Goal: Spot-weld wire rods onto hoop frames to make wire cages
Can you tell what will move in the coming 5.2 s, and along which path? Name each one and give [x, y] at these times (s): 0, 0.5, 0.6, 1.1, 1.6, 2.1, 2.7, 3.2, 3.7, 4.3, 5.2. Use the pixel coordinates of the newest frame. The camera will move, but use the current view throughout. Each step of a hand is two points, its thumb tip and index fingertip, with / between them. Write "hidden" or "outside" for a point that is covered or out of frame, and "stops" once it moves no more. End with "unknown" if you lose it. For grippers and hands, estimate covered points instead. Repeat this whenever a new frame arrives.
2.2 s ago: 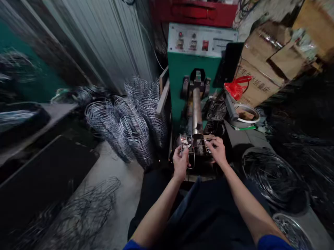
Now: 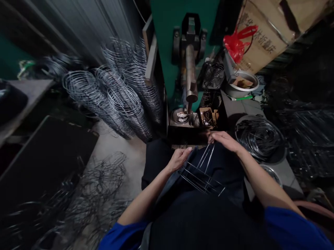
wire cage with arched handle: [202, 171] [206, 175] [207, 174] [208, 175] [210, 176] [204, 176] [209, 174] [203, 171] [190, 169] [200, 173] [195, 154]
left hand: [190, 149]/[183, 160] [189, 153]/[183, 165] [191, 152]/[184, 164] [190, 154]/[184, 165] [193, 156]/[186, 167] [182, 164]/[177, 177] [191, 162]/[184, 175] [183, 149]/[185, 158] [183, 138]/[184, 132] [190, 139]/[191, 137] [178, 121]/[181, 122]
right hand: [211, 137]/[209, 144] [213, 148]/[218, 154] [215, 147]/[214, 149] [215, 154]/[217, 157] [223, 157]/[224, 160] [211, 144]/[212, 149] [210, 142]/[209, 146] [210, 137]/[210, 144] [205, 136]/[199, 133] [206, 141]/[203, 135] [198, 120]/[198, 122]

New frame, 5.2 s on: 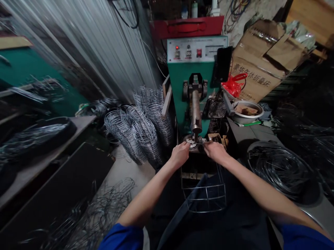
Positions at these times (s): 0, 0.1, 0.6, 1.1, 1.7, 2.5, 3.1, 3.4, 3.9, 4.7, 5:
wire cage with arched handle: [204, 183] [204, 182] [204, 178] [205, 177] [206, 187] [211, 195] [209, 197] [209, 197] [206, 199] [209, 203] [212, 204]
metal pliers: hidden hidden hidden hidden hidden hidden hidden [283, 208] [217, 178] [225, 180] [236, 179]
left hand: [187, 148]/[189, 149] [187, 147]/[190, 149] [188, 145]/[189, 148] [189, 145]/[190, 148] [190, 150]/[190, 153] [204, 162]/[203, 162] [200, 163]/[199, 165] [198, 166]/[197, 169] [200, 169]/[199, 172] [208, 175]/[209, 174] [214, 174]/[215, 174]
right hand: [205, 148]/[205, 149] [205, 147]/[205, 148] [204, 144]/[205, 146] [204, 144]/[206, 146] [209, 150]/[208, 148] [274, 196]/[273, 199] unknown

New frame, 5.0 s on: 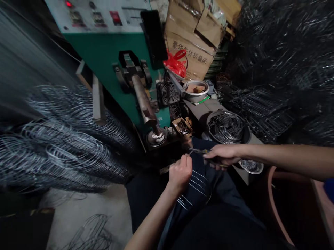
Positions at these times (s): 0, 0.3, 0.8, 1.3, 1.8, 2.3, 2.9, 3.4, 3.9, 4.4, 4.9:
wire cage with arched handle: [192, 186] [188, 183] [193, 179] [188, 179] [184, 176] [181, 170] [182, 167] [183, 167] [183, 165] [179, 166] [180, 161]
metal pliers: [205, 153] [227, 158] hidden hidden hidden hidden hidden hidden hidden hidden hidden
left hand: [186, 159]/[187, 158] [172, 157]/[172, 159] [176, 155]/[175, 159] [169, 158]/[170, 160] [154, 149]/[156, 153] [152, 144]/[155, 148] [152, 141]/[155, 146] [151, 142]/[156, 145] [152, 142]/[155, 145] [153, 141]/[153, 143] [173, 176]/[170, 171]
right hand: [204, 159]/[208, 164] [222, 155]/[219, 156] [220, 144]/[214, 141] [188, 146]/[182, 144] [174, 141]/[172, 139] [172, 137]/[174, 138] [171, 134]/[173, 135] [171, 133]/[174, 136] [170, 133]/[173, 137] [169, 134]/[174, 140] [212, 139]/[207, 136]

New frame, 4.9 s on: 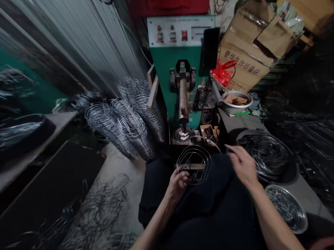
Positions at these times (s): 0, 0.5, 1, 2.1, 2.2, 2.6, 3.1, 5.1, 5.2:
wire cage with arched handle: [195, 163] [186, 156] [181, 151] [173, 143] [173, 143] [172, 140] [173, 139] [174, 151] [174, 150]
left hand: [185, 174]/[184, 168] [186, 171]/[177, 166] [180, 164]/[173, 161] [177, 159]/[168, 156] [177, 158]/[169, 156] [175, 156]/[168, 154] [175, 153]/[164, 145] [175, 168]/[166, 167] [176, 167]/[168, 167]
right hand: [235, 156]/[231, 151] [270, 198]/[277, 208] unknown

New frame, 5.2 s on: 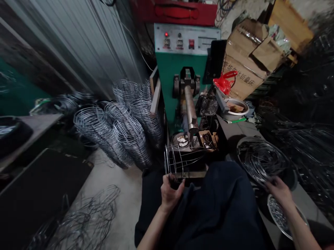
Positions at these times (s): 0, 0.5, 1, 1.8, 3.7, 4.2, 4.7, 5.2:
wire cage with arched handle: [179, 160] [180, 161] [180, 155] [178, 153] hidden hidden hidden hidden
wire hoop frame: [128, 132] [128, 132] [128, 132] [128, 132] [122, 134] [160, 162] [215, 202] [217, 201]
left hand: [182, 180]/[173, 180] [184, 183]/[176, 180] [183, 175]/[175, 176] [180, 170]/[172, 171] [141, 131]/[134, 128] unknown
right hand: [264, 182]/[267, 184] [199, 153]/[194, 152] [196, 149]/[191, 149] [196, 143]/[194, 145] unknown

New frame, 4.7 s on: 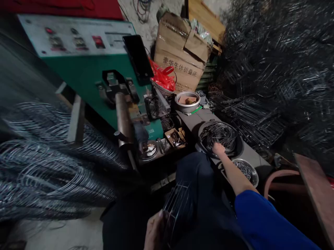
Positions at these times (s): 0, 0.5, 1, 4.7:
wire hoop frame: [175, 208] [176, 208] [154, 218] [131, 164]
bent wire rod: hidden [230, 136] [183, 156] [149, 152]
left hand: [162, 208]/[166, 220] [173, 199]/[178, 187] [155, 221]/[154, 207] unknown
right hand: [213, 148]/[213, 147] [236, 128]/[231, 130] [189, 154]/[196, 158] [148, 149]/[162, 146]

